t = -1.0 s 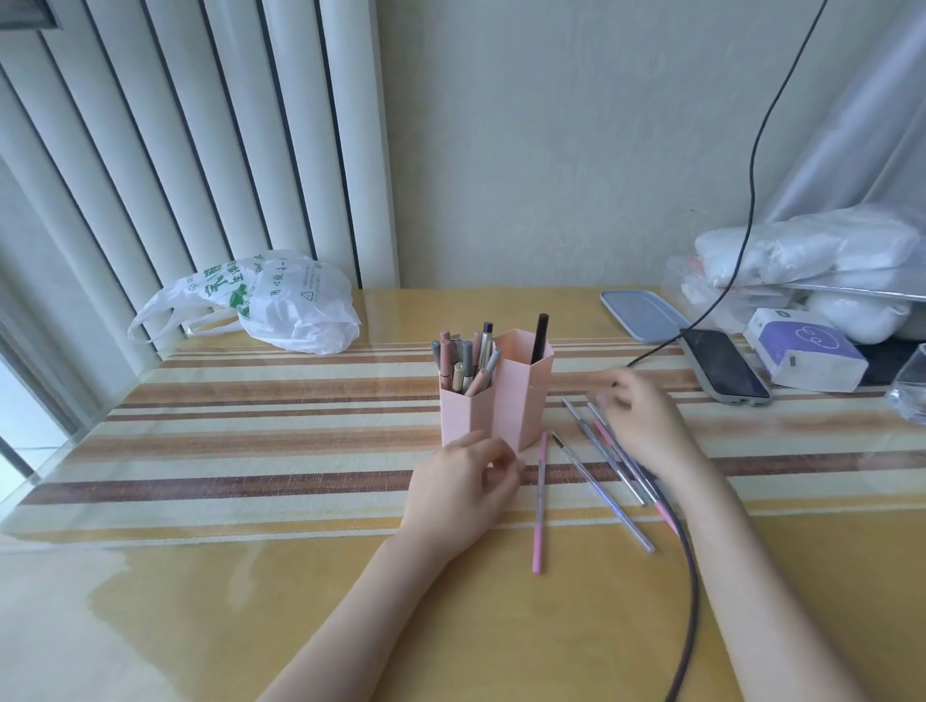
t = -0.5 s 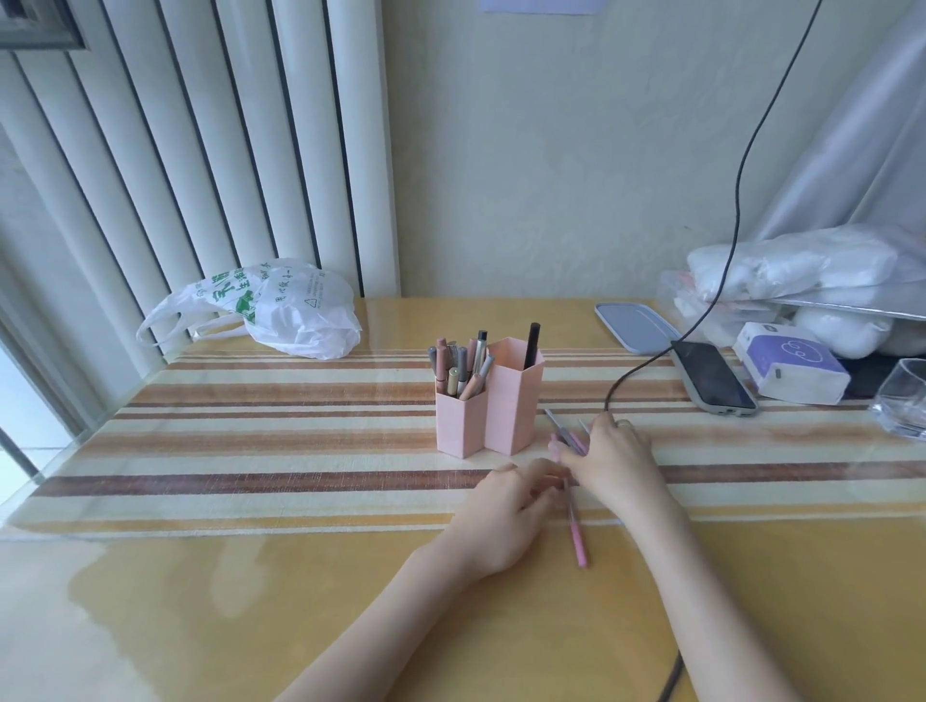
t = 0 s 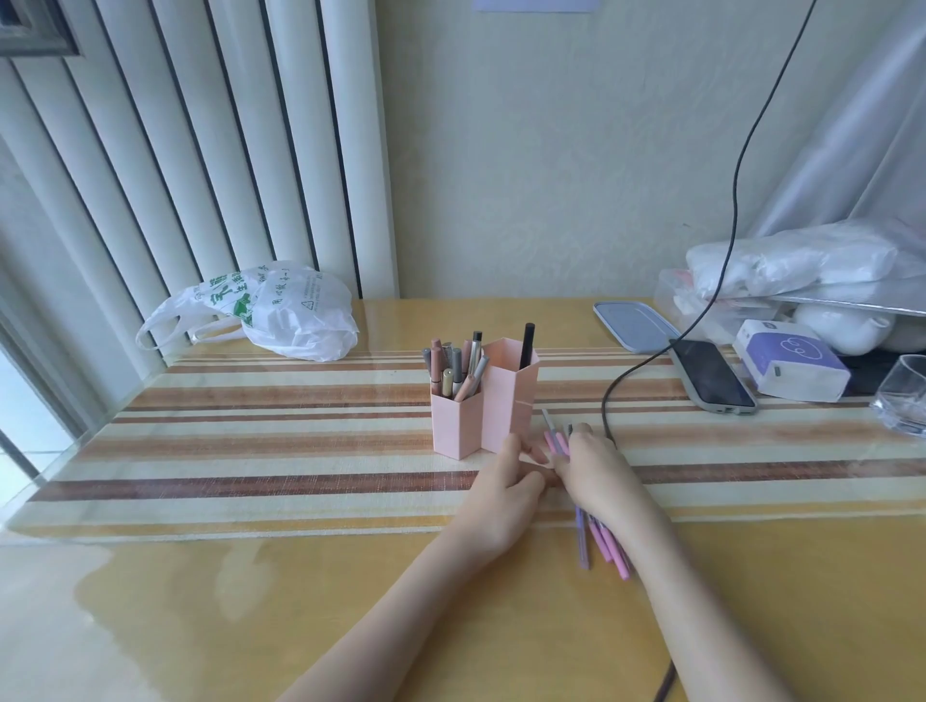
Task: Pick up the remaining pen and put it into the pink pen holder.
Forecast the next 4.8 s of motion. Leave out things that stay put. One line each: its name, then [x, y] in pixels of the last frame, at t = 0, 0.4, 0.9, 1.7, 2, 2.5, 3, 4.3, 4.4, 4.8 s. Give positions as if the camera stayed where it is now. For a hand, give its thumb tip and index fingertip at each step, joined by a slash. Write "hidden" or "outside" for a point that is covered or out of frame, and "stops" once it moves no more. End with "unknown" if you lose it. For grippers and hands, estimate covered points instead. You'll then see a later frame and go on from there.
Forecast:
pink and silver pen: [587, 510] [523, 458] [533, 444] [569, 436] [581, 434] hidden hidden [440, 373] [441, 374] [564, 306]
pink and silver pen: [602, 524] [603, 514] [603, 514] [603, 514] [603, 514] [614, 501] [570, 389] [425, 361] [427, 362] [433, 366]
gray and silver pen: [556, 439] [529, 424] [541, 418] [569, 425] [585, 436] [578, 435] [546, 385] [422, 363] stops
purple and silver pen: [580, 524] [563, 505] [575, 491] [594, 484] [601, 493] [606, 468] [593, 446] hidden hidden hidden
left hand: [536, 479]/[542, 465] [552, 459]/[549, 444] [531, 457]/[526, 464] [535, 463]/[534, 459] [563, 458]/[560, 467] [573, 465]/[560, 454] [543, 420]/[537, 441] [436, 398]/[460, 415] [439, 396]/[461, 414] [437, 397]/[454, 419]
right hand: [557, 442]/[569, 449] [527, 420]/[514, 426] [579, 390]/[557, 423] [614, 405]/[602, 438] [621, 416]/[605, 448] [616, 414]/[599, 443] [607, 372]/[574, 401] [431, 347]/[434, 346] [432, 359]/[436, 346] [610, 246]/[637, 241]

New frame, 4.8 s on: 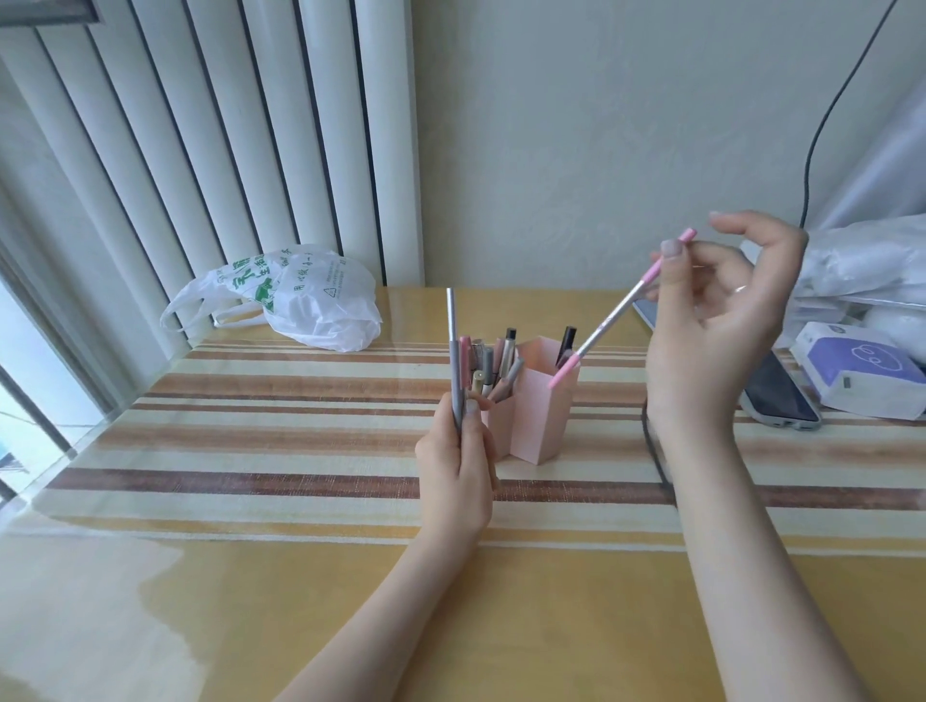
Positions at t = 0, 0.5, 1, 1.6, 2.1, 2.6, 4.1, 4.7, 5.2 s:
pink and silver pen: [622, 308] [583, 327] [559, 332] [534, 337] stops
pink and silver pen: [466, 373] [478, 370] [478, 369] [608, 305] [544, 352] [537, 337] stops
gray and silver pen: [454, 365] [467, 364] [468, 364] [470, 364] [479, 364] [488, 364] hidden [541, 342] [541, 342]
purple and silver pen: hidden hidden hidden hidden hidden hidden [500, 376] [625, 292] [547, 354]
left hand: [465, 400]/[482, 426] [472, 405]/[496, 423] [480, 406]/[503, 419] [477, 402]/[501, 417] [481, 406]/[489, 395] [494, 410]/[496, 386] [497, 409]/[514, 402] [505, 413]/[502, 430] [509, 418]/[500, 441]
right hand: [679, 238]/[716, 232] [624, 271]/[630, 271] [520, 304]/[524, 297] [699, 239]/[701, 230] [557, 313]/[563, 308] [490, 315]/[488, 283] [477, 362]/[482, 355] [717, 231]/[740, 238] [543, 322]/[554, 329]

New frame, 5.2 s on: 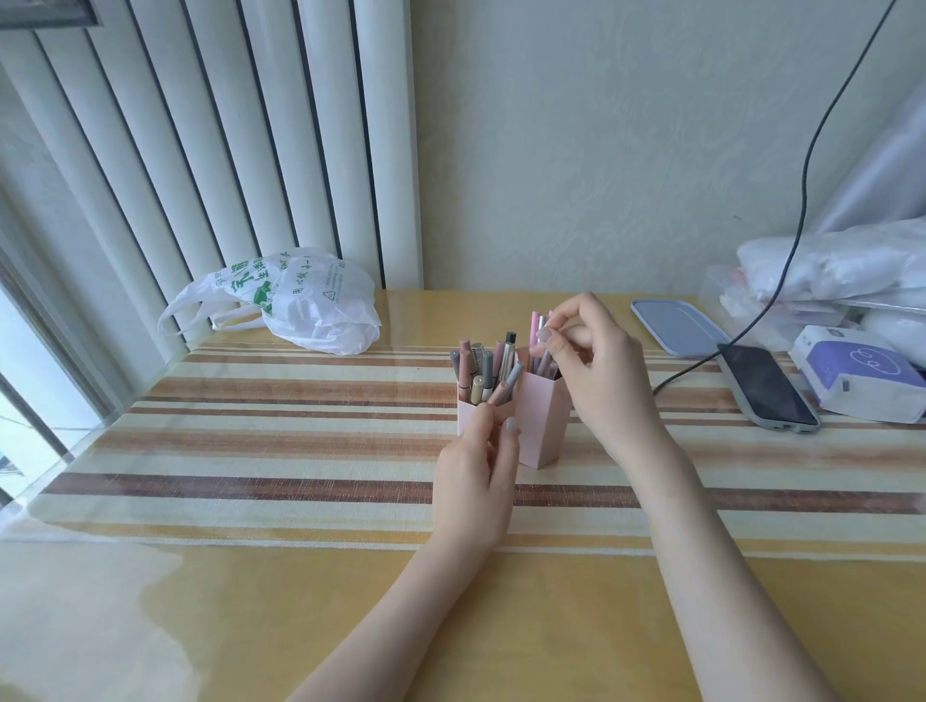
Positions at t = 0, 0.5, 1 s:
left hand: [508, 422]/[499, 445] [508, 421]/[498, 448] [505, 419]/[506, 427]
right hand: [543, 326]/[554, 332] [562, 313]/[548, 330] [583, 304]/[566, 308]

